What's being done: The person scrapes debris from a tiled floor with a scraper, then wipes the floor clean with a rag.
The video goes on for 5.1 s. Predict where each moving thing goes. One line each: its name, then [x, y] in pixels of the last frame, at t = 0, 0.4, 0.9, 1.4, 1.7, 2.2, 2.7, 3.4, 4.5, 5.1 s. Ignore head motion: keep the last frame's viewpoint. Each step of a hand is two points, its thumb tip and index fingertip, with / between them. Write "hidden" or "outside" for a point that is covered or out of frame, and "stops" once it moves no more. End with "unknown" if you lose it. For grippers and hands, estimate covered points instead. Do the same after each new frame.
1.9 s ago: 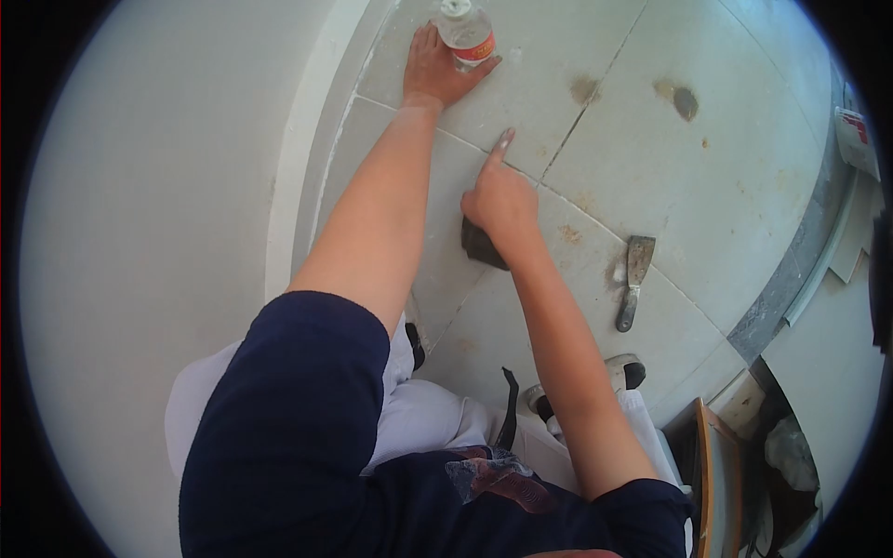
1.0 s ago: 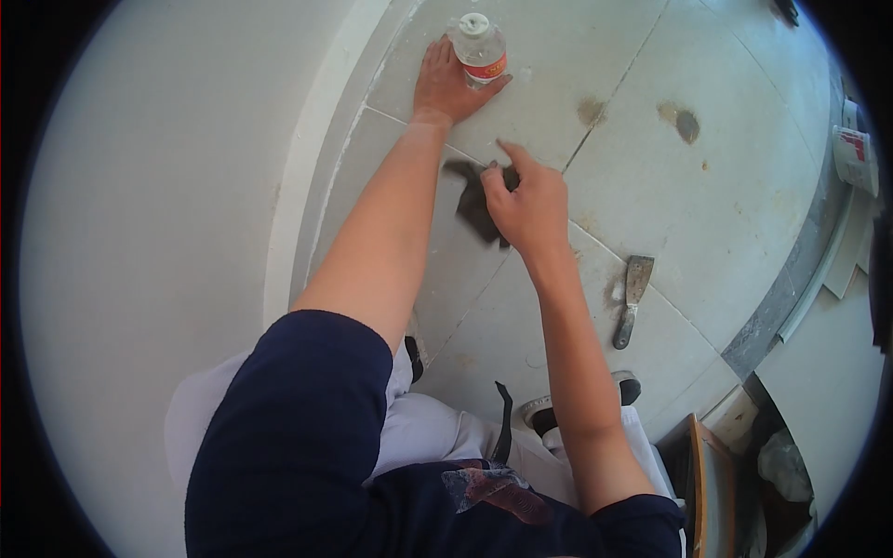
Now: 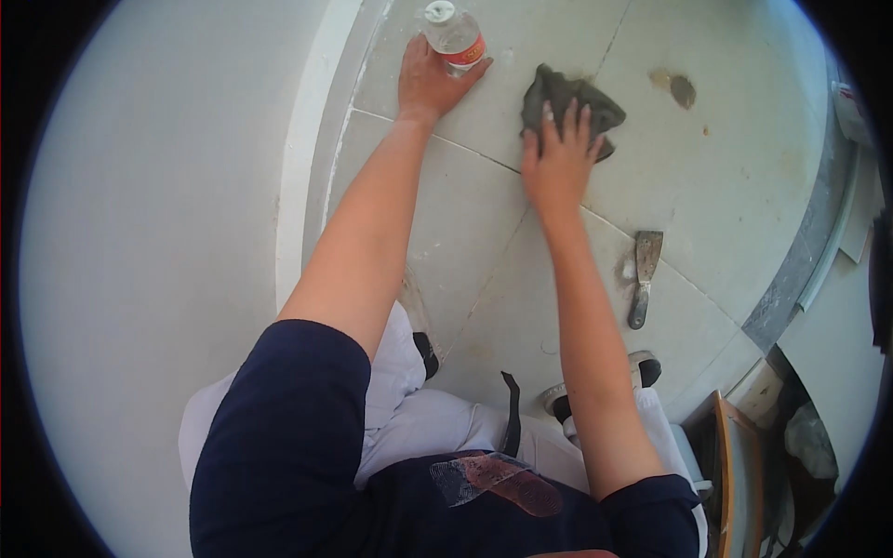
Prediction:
clear plastic bottle with red label: [455, 38] [455, 38] [456, 35] [465, 96] [470, 135] [458, 132] [450, 135] [441, 140] [414, 60] [414, 60]
dark gray rag: [569, 112] [586, 107] [643, 137] [641, 136] [641, 137] [641, 137] [641, 137] [638, 137] [634, 151] [634, 151]
left hand: [489, 64]/[454, 35] [487, 65]/[452, 35] [479, 59]/[438, 28] [466, 91]/[483, 64] [464, 121]/[491, 121] [449, 120]/[482, 127] [442, 122]/[474, 129] [440, 135]/[460, 121] [409, 99]/[385, 81] [420, 102]/[396, 80]
right hand: [517, 149]/[527, 119] [546, 131]/[559, 112] [617, 151]/[640, 144] [615, 151]/[638, 144] [615, 151]/[638, 143] [615, 150]/[637, 143] [615, 151]/[638, 143] [614, 152]/[636, 144] [503, 148]/[504, 141] [633, 304]/[655, 304]

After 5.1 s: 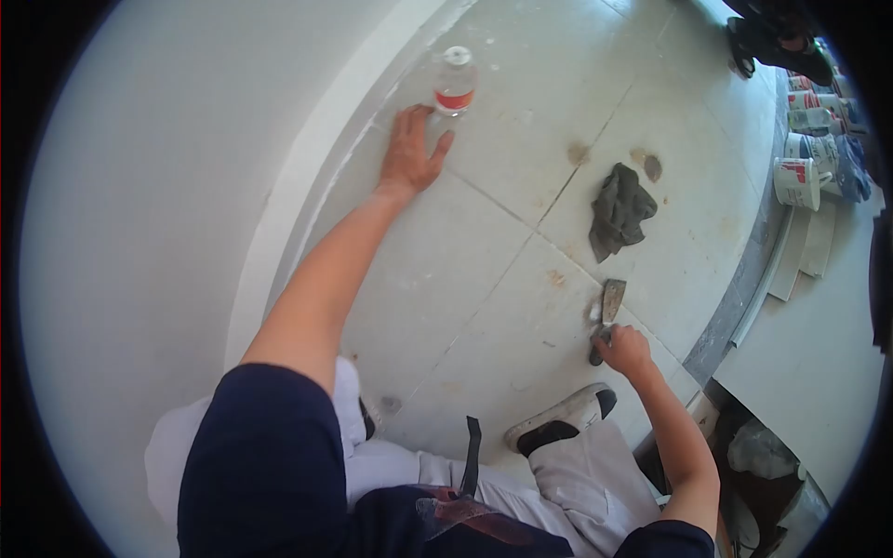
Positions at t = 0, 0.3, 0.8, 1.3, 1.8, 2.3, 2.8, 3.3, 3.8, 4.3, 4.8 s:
metal scraper with black handle: [608, 318] [601, 299] [498, 228] [456, 270] [478, 285] [494, 283] [502, 278] [489, 262] stops
left hand: [450, 135]/[432, 108] [449, 138]/[450, 119] [352, 213]/[359, 196] [328, 290]/[333, 279] [329, 270]/[334, 259] [333, 268]/[338, 258] [325, 269]/[330, 259] [320, 277]/[326, 266] stops
right hand: [597, 342]/[615, 342] [614, 324]/[629, 312] [528, 201]/[530, 192] [496, 250]/[500, 245] [512, 292]/[511, 264] [531, 294]/[516, 262] [548, 298]/[523, 260] [533, 290]/[516, 252] [522, 282]/[511, 245] [524, 281]/[514, 245] [524, 274]/[512, 246]

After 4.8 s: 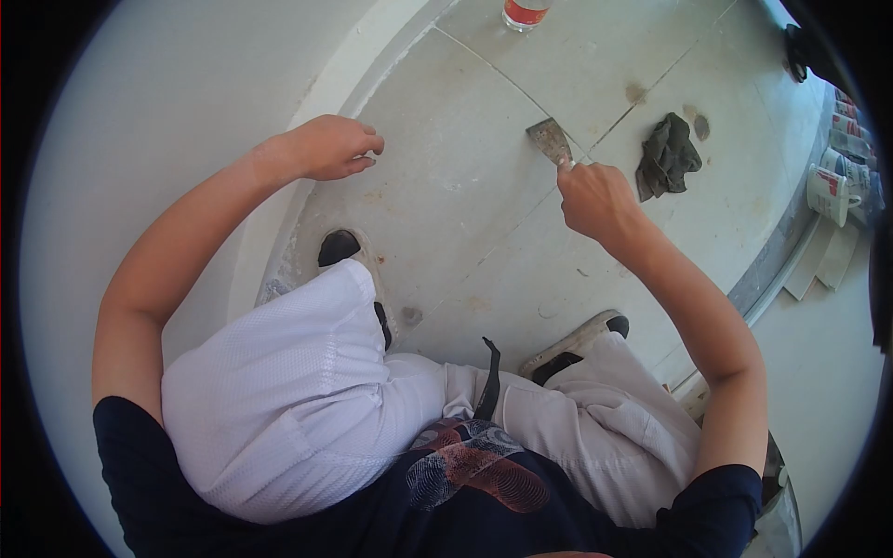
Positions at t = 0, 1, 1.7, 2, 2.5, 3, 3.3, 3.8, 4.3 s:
metal scraper with black handle: [561, 156] [549, 147] [541, 139] [539, 140] [539, 143] [535, 137] [537, 139] [538, 138] [572, 167]
right hand: [578, 190]/[569, 161] [565, 189]/[567, 180] [555, 182]/[554, 183] [547, 183]/[545, 185] [545, 182]/[544, 185] [544, 182]/[543, 183] [545, 181]/[543, 183] [546, 180]/[544, 181] [591, 200]/[596, 194]

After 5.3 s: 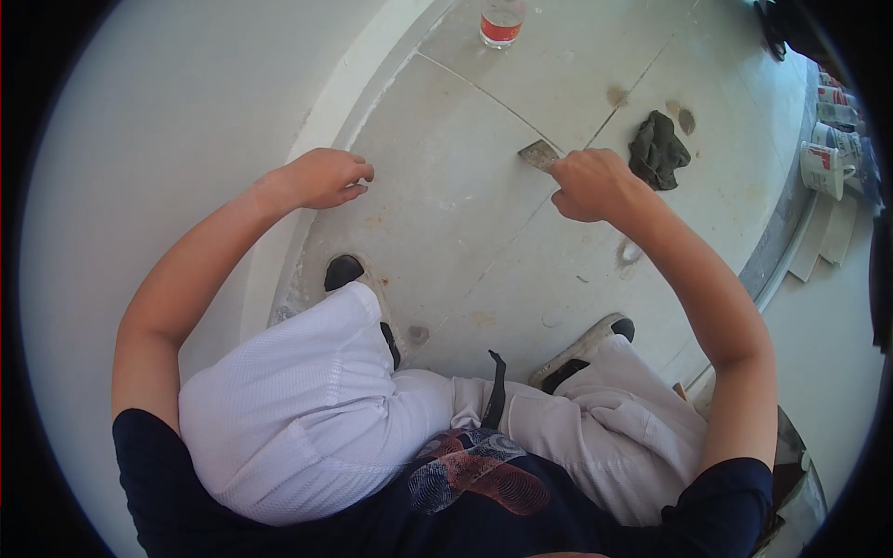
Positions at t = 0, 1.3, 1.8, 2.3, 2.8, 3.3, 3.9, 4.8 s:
dark gray rag: [657, 151] [657, 151] [656, 152] [601, 120] [570, 177] [501, 132] [515, 98] [571, 90]
metal scraper with black handle: [551, 163] [527, 239] stops
left hand: [357, 189]/[362, 181] [355, 194]/[361, 184] [356, 190]/[361, 182] [361, 182]/[367, 175] [353, 172]/[357, 164] [338, 168]/[344, 160] [398, 112]/[400, 113] [403, 145]/[405, 141]
right hand: [571, 194]/[575, 190] [548, 243]/[550, 221] [643, 157]/[659, 134] [652, 106]/[619, 98] [595, 140]/[567, 145] [494, 192]/[471, 157] [473, 131]/[474, 97] [535, 115]/[536, 89]

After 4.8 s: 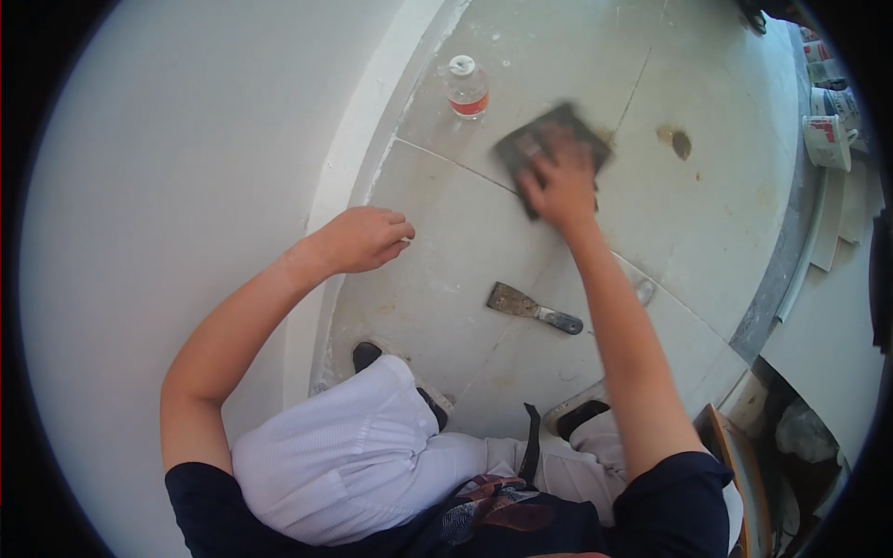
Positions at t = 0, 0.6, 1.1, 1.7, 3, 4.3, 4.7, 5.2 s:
clear plastic bottle with red label: [467, 89] [467, 89] [467, 89] [471, 86] [431, 186] [423, 191] stops
dark gray rag: [551, 153] [506, 162] [511, 172] [580, 253] stops
metal scraper with black handle: [534, 310] [534, 310] [534, 310] [534, 309] [464, 291] [453, 288] [433, 254] [419, 260]
left hand: [396, 248]/[398, 243] [372, 266]/[375, 260] [376, 253]/[377, 245] [491, 105]/[479, 58] [425, 219]/[429, 161] [346, 248]/[345, 237] stops
right hand: [521, 184]/[518, 156] [474, 174]/[479, 144] [502, 193]/[500, 163] [574, 358]/[572, 329] [487, 328]/[472, 298] [457, 324]/[452, 294] [455, 295]/[449, 274] [427, 297]/[426, 279]

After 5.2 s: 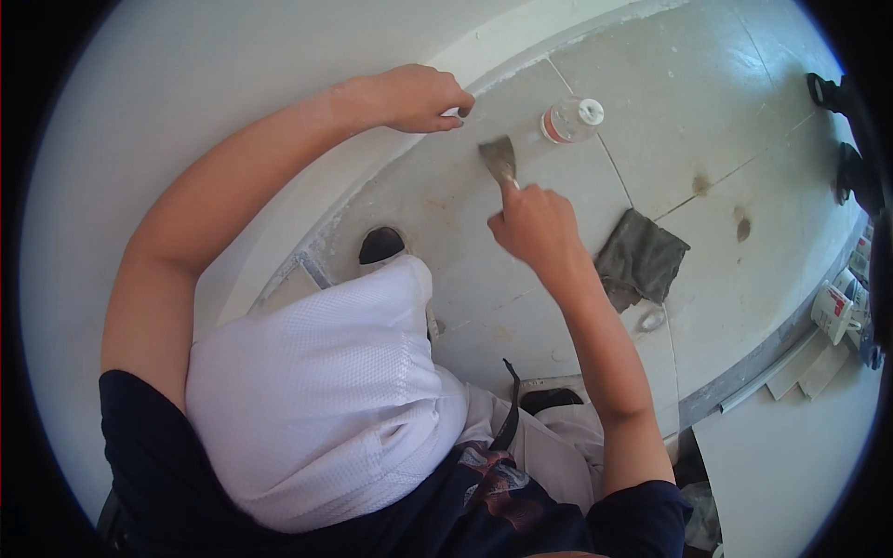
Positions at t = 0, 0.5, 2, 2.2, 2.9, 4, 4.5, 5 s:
metal scraper with black handle: [505, 177] [507, 179] [472, 209] [469, 223] [434, 203] [447, 240] [442, 250] [435, 229]
left hand: [451, 124]/[452, 115] [441, 130]/[444, 120] [427, 130]/[428, 123] stops
right hand: [508, 217]/[514, 199] [505, 218]/[513, 195] [472, 245]/[476, 213] [473, 270]/[475, 241] [449, 247]/[445, 209] [457, 286]/[452, 239] [451, 282]/[441, 235] [443, 264]/[435, 218]

